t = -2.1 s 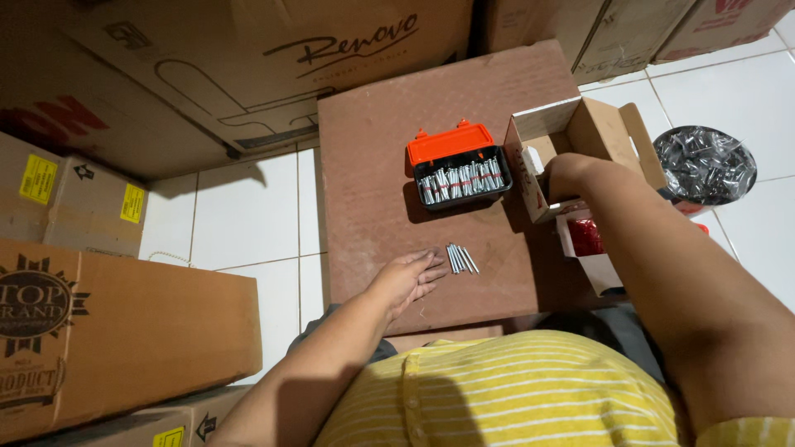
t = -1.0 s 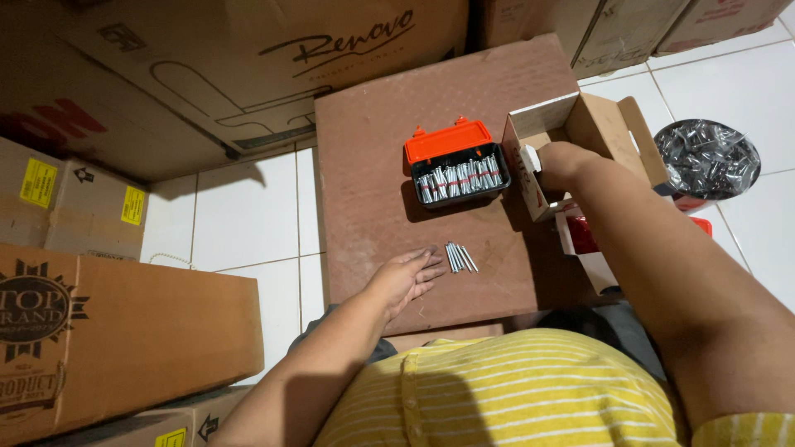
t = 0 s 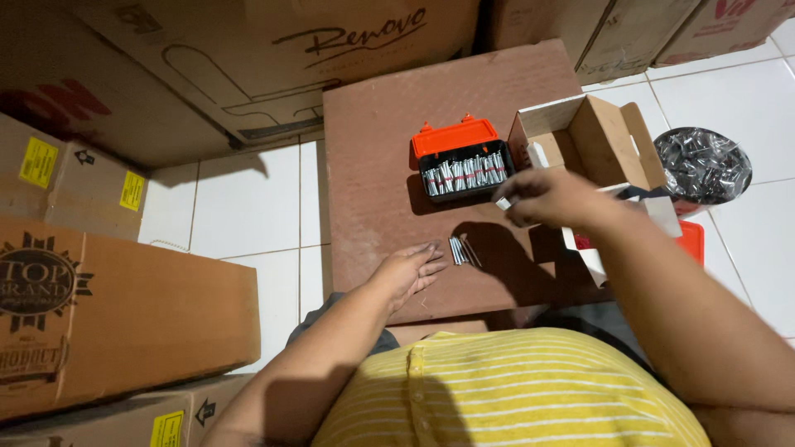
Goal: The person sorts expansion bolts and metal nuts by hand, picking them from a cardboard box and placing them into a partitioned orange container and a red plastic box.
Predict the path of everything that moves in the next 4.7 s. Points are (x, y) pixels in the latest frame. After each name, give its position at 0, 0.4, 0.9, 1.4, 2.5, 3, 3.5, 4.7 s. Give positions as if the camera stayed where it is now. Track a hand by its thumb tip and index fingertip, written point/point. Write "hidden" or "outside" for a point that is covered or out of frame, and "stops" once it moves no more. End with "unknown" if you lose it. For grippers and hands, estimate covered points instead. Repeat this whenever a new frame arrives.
single silver nail: (503, 204) (476, 241) hidden hidden hidden hidden hidden hidden
right hand: (512, 218)/(499, 197) (479, 255)/(477, 236) (543, 167)/(554, 154) (547, 199)/(555, 197) (523, 170)/(522, 154) (526, 178)/(515, 156) (546, 156)/(536, 153) (544, 182)/(546, 179)

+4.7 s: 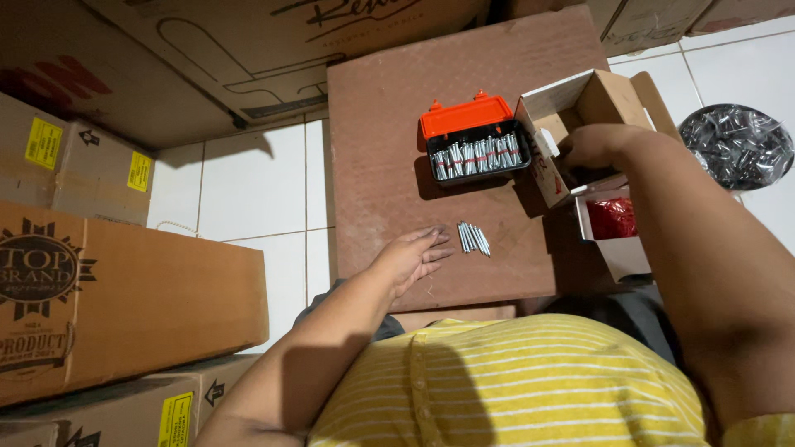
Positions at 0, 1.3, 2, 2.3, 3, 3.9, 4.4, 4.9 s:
left hand: (437, 231)/(440, 226) (441, 242)/(442, 230) (439, 242)/(440, 229) (439, 243)/(441, 229) (461, 234)/(458, 228) (468, 243)/(465, 232) (476, 242)/(470, 234) (469, 243)/(465, 235)
right hand: (561, 167)/(563, 163) (489, 233)/(491, 219) (483, 237)/(489, 226) (485, 237)/(491, 224) (497, 233)/(498, 219) (481, 242)/(482, 234) (471, 241)/(474, 232) (466, 243)/(470, 232)

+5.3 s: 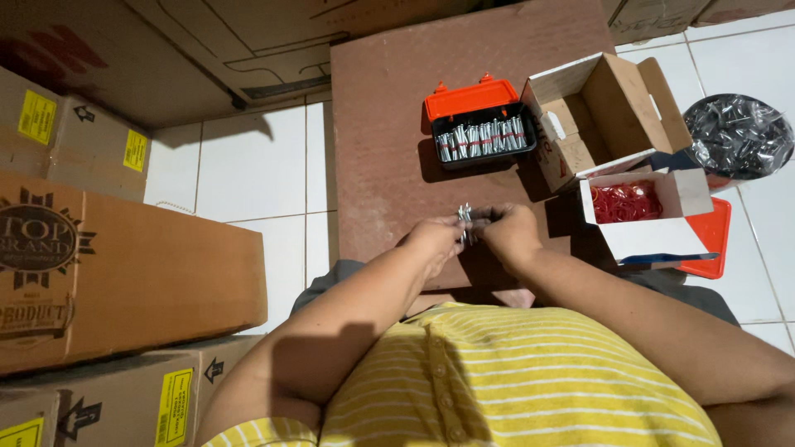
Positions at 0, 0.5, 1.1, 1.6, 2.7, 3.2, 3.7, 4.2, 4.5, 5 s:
bunch of silver nails: (466, 223) (452, 210) (441, 233) (452, 228) (459, 253) (462, 246) (461, 241) (463, 226) (461, 218) (453, 223)
left hand: (469, 220)/(463, 215) (462, 207)/(465, 202) (451, 211)/(458, 219) (465, 229)/(465, 234) (465, 265)/(451, 274) (472, 264)/(473, 229) (466, 257)/(464, 214) (460, 239)/(452, 234) (458, 233)/(449, 231) (463, 226)/(463, 235)
right hand: (468, 225)/(466, 212) (450, 219)/(456, 211) (450, 266)/(441, 194) (450, 259)/(450, 211) (458, 265)/(453, 253) (453, 257)/(446, 246) (457, 245)/(454, 234) (459, 230)/(459, 219) (452, 222)/(455, 207) (454, 248)/(452, 199)

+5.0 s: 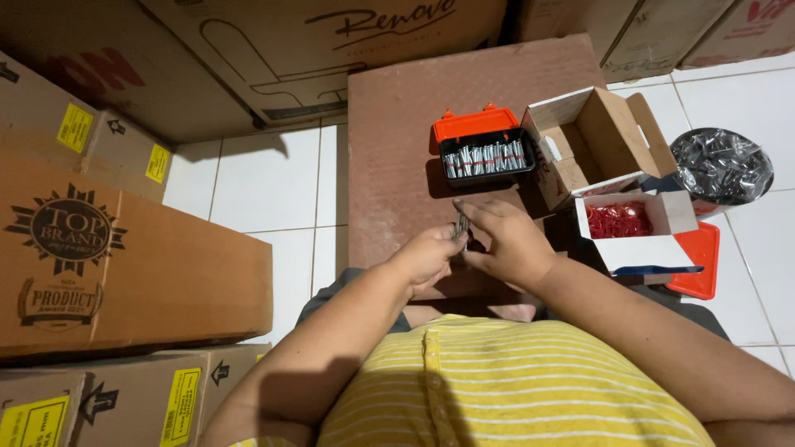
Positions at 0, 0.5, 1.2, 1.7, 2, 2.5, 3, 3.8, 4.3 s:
red rubber band: hidden hidden hidden hidden (585, 199) (484, 222) (481, 231) hidden hidden
left hand: (470, 234)/(471, 242) (485, 237)/(472, 244) (465, 238)/(463, 245) (467, 242)/(461, 250) (469, 241)/(468, 248) (474, 242)/(471, 241) (472, 241)/(468, 240) (461, 255)/(462, 231) (467, 258)/(464, 249)
right hand: (462, 253)/(462, 208) (464, 255)/(464, 212) (616, 212)/(626, 218) (629, 202)/(626, 201) (596, 203)/(591, 201) (473, 237)/(475, 242) (498, 218)/(488, 218) (468, 246)/(463, 229) (468, 249)/(461, 232)

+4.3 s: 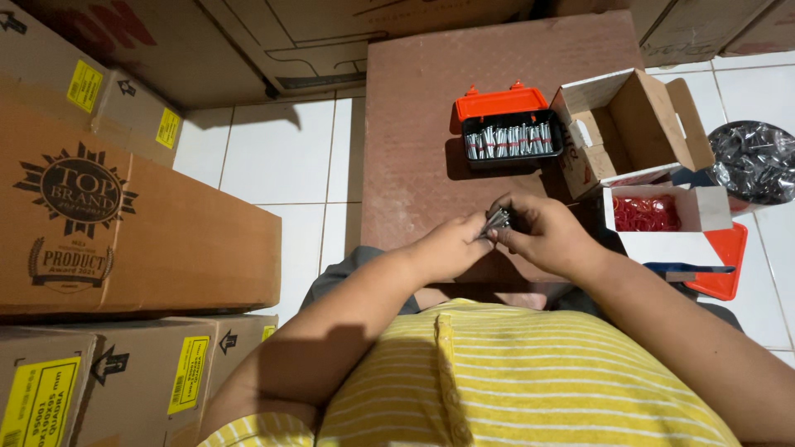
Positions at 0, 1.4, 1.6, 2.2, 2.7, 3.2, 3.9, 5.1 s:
bunch of silver nails: (496, 222) (468, 197) (473, 198) (490, 210) (496, 219) (497, 223) (461, 185) (503, 215)
left hand: (491, 243)/(487, 233) (476, 208)/(477, 219) (479, 210)/(476, 218) (494, 221)/(494, 215) (492, 238)/(494, 240) (487, 243)/(480, 237) (469, 197)/(472, 203) (484, 231)/(489, 222)
right hand: (492, 233)/(486, 215) (515, 213)/(522, 229) (538, 203)/(554, 228) (509, 225)/(505, 194) (500, 225)/(508, 200) (489, 240)/(491, 210) (503, 242)/(523, 256) (505, 224)/(503, 205)

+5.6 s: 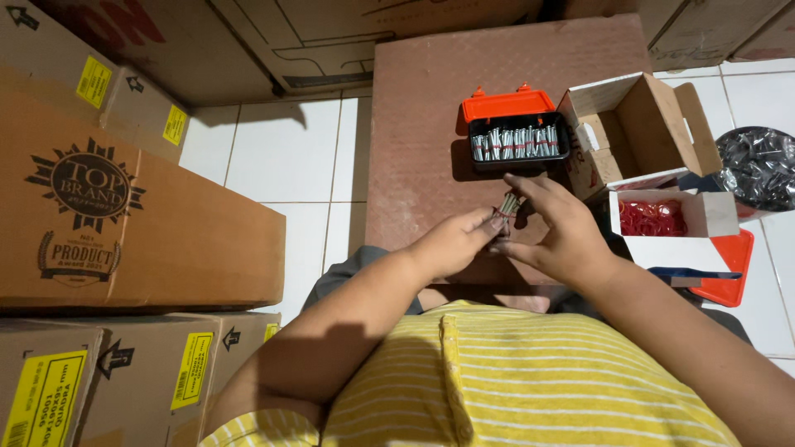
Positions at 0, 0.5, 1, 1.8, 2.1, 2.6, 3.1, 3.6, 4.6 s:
bunch of silver nails: (507, 211) (508, 217) (503, 219) (493, 197) (506, 215) (512, 221) (517, 217) (485, 190) (508, 219)
red rubber band: (504, 217) (506, 217) (511, 213) (519, 206) hidden hidden hidden (482, 196) (501, 222)
left hand: (505, 221)/(510, 220) (504, 220)/(518, 229) (508, 232)/(493, 239) (498, 212)/(497, 221) (491, 222)/(507, 208) (505, 240)/(491, 236) (501, 238)/(491, 236) (485, 204)/(493, 221) (500, 233)/(492, 227)
right hand: (496, 245)/(506, 178) (498, 239)/(508, 186) (496, 237)/(504, 196) (561, 201)/(568, 216) (536, 224)/(521, 187) (507, 233)/(510, 208) (508, 229)/(511, 204) (515, 232)/(515, 232) (526, 224)/(510, 197)

